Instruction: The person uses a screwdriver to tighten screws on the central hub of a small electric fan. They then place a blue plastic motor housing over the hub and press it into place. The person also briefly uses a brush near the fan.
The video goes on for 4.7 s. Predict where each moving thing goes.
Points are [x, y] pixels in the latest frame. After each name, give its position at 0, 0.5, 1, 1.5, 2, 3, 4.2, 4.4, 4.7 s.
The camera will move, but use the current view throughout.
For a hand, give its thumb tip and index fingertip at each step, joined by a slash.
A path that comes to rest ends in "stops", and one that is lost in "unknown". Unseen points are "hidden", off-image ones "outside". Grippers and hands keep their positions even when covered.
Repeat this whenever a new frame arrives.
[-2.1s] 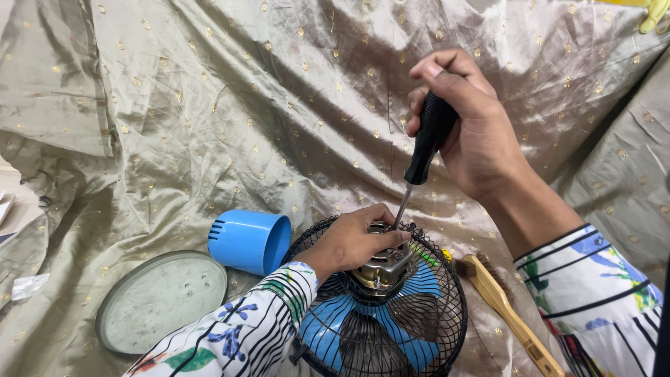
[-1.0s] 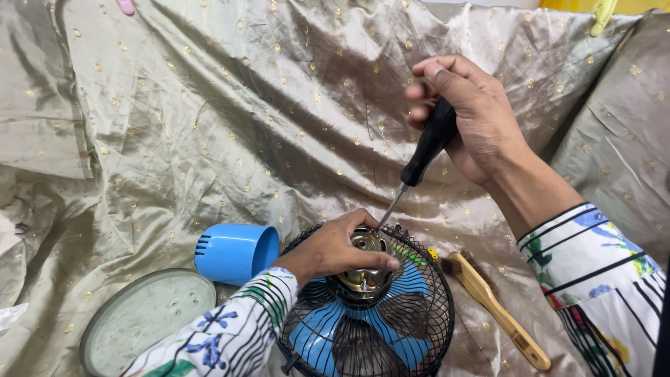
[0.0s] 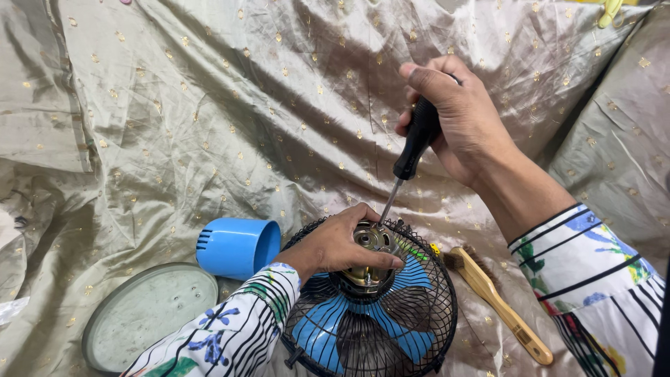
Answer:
black-handled screwdriver: [411, 155] [403, 153] [403, 158] [412, 148] [523, 143] [459, 332] [460, 356] stops
left hand: [394, 268]/[376, 225] [400, 266]/[362, 198] [401, 273]/[356, 220] [398, 271]/[356, 218] [393, 271]/[352, 219] [393, 266]/[353, 216] [306, 265]/[287, 273] [306, 265]/[284, 272] [307, 264]/[293, 272]
right hand: [409, 72]/[425, 81] [428, 71]/[402, 92] [388, 84]/[403, 97] [388, 147]/[401, 170] [493, 125]/[479, 148] [470, 321]/[453, 296] [421, 256]/[410, 279] [421, 256]/[408, 278] [422, 254]/[417, 263]

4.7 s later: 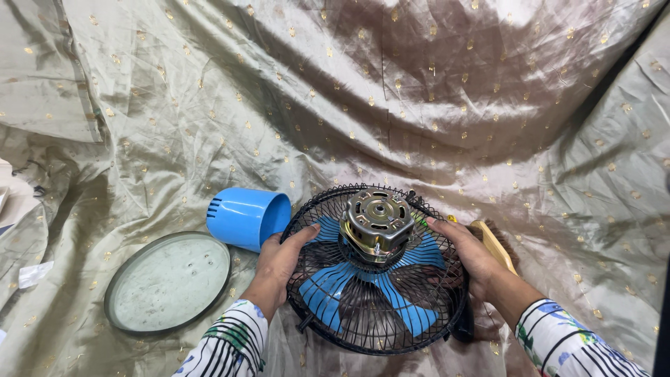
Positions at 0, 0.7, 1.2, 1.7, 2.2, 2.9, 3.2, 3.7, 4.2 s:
small fan with blue blades and black cage: [377, 265] [423, 267] [437, 274] [393, 273] [375, 264] [375, 272] [382, 275] [386, 275] [384, 280]
long metal bolt: hidden hidden hidden hidden hidden hidden hidden [382, 208] [371, 231]
left hand: [315, 226]/[302, 233] [361, 221]/[344, 229] [375, 222]/[352, 228] [326, 235]/[319, 241] [309, 232]/[306, 235] [310, 243]/[299, 249] [317, 232]/[279, 228] [410, 263]/[365, 207] [407, 265]/[364, 210]
right hand: [432, 220]/[427, 228] [500, 232]/[485, 243] [522, 239]/[504, 251] [458, 222]/[449, 234] [458, 207]/[437, 229] [454, 252]/[450, 242] [459, 257]/[462, 250] [391, 207]/[383, 200] [382, 226]/[378, 218]

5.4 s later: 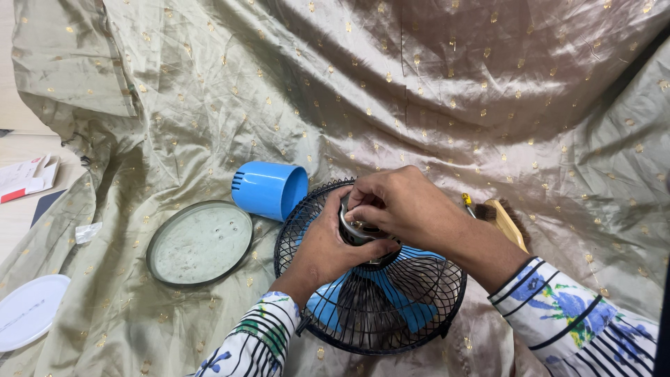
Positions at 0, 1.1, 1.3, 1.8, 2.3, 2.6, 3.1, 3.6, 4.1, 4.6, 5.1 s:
right hand: [356, 215]/[357, 206] [357, 215]/[348, 205] [356, 216]/[346, 204] [356, 224]/[340, 196] [355, 224]/[353, 201] [359, 215]/[348, 209] [356, 218]/[350, 209] [344, 219]/[360, 210] [356, 219]/[332, 214] [339, 222]/[355, 212] [355, 220]/[344, 214]

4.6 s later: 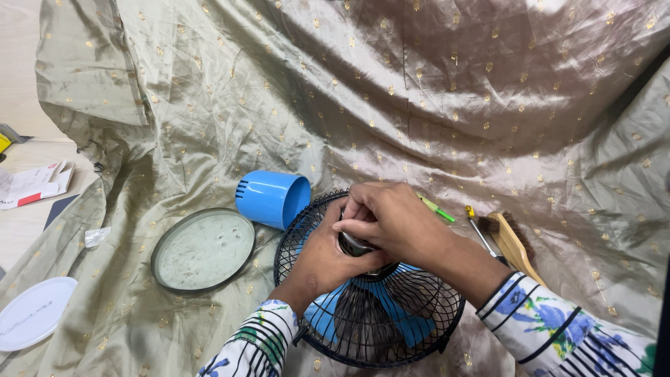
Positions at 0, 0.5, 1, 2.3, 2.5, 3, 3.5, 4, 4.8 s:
small fan with blue blades and black cage: [371, 275] [370, 274] [369, 274] [369, 268] [361, 268] [348, 271] [346, 272] [349, 273] [357, 273]
black-handled screwdriver: [496, 257] [496, 257] [496, 257] [540, 140] [475, 139] [414, 187] [429, 178] [408, 181] [369, 120]
left hand: [391, 258]/[362, 202] [387, 257]/[357, 198] [387, 259]/[358, 197] [364, 228]/[361, 213] [362, 227]/[361, 216] [367, 250]/[355, 204] [365, 255]/[357, 211] [365, 253]/[358, 210] [358, 233]/[358, 213]
right hand: [340, 230]/[356, 221] [356, 229]/[346, 223] [357, 229]/[344, 218] [528, 139]/[536, 144] [455, 133]/[470, 145] [395, 172]/[417, 177] [409, 164]/[429, 174] [388, 170]/[420, 169] [346, 144]/[385, 128]

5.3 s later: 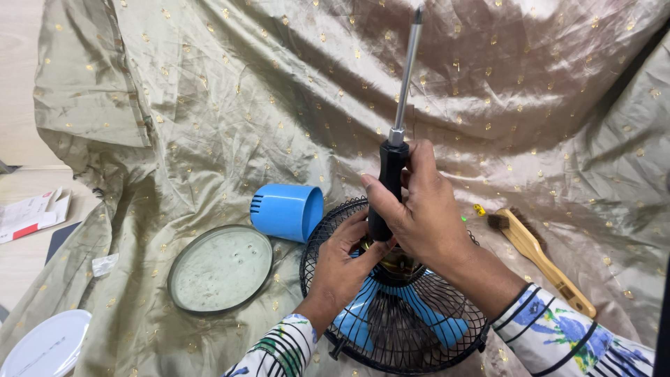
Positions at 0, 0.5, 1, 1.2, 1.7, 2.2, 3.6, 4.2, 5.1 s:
black-handled screwdriver: [394, 153] [419, 179] [416, 183] [415, 179] [411, 180] [418, 178] [507, 312] [502, 300] [502, 300]
long metal bolt: hidden hidden hidden hidden hidden hidden hidden [352, 238] [465, 208]
left hand: [391, 244]/[389, 226] [390, 244]/[384, 245] [383, 248]/[382, 241] [382, 247]/[379, 242] [382, 241]/[380, 236] [373, 233]/[372, 232] [359, 277]/[366, 273] [346, 245]/[340, 230] [447, 252]/[414, 189]
right hand: [369, 178]/[402, 160] [402, 174]/[413, 180] [401, 181]/[417, 188] [398, 177]/[416, 185] [394, 180]/[411, 186] [403, 174]/[409, 178] [498, 287]/[504, 275] [495, 256]/[504, 251] [484, 209]/[483, 206]

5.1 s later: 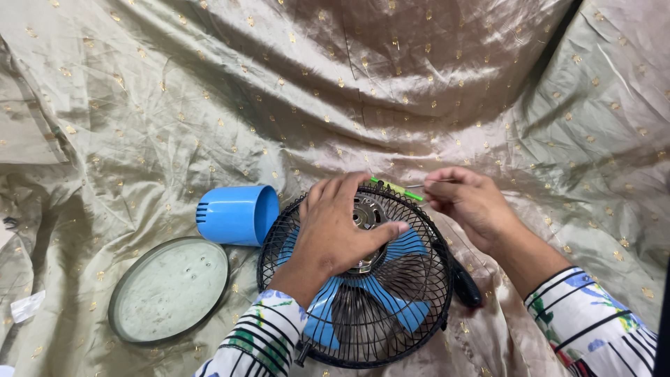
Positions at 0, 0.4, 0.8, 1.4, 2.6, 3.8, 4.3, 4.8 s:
wooden brush: [484, 226] [484, 226] [477, 197] [446, 154] [448, 183] [452, 100] [419, 78] [408, 86]
long metal bolt: [416, 186] [455, 226] hidden hidden hidden hidden hidden hidden
left hand: [402, 231]/[364, 174] [401, 229]/[366, 180] [379, 197]/[359, 174] [382, 248]/[346, 189] stops
right hand: [432, 184]/[431, 182] [459, 228]/[462, 228] [465, 213]/[481, 205] [435, 163]/[438, 149] [409, 190]/[409, 162] [435, 108]/[455, 93] [389, 106]/[413, 82] [374, 124]/[396, 81]

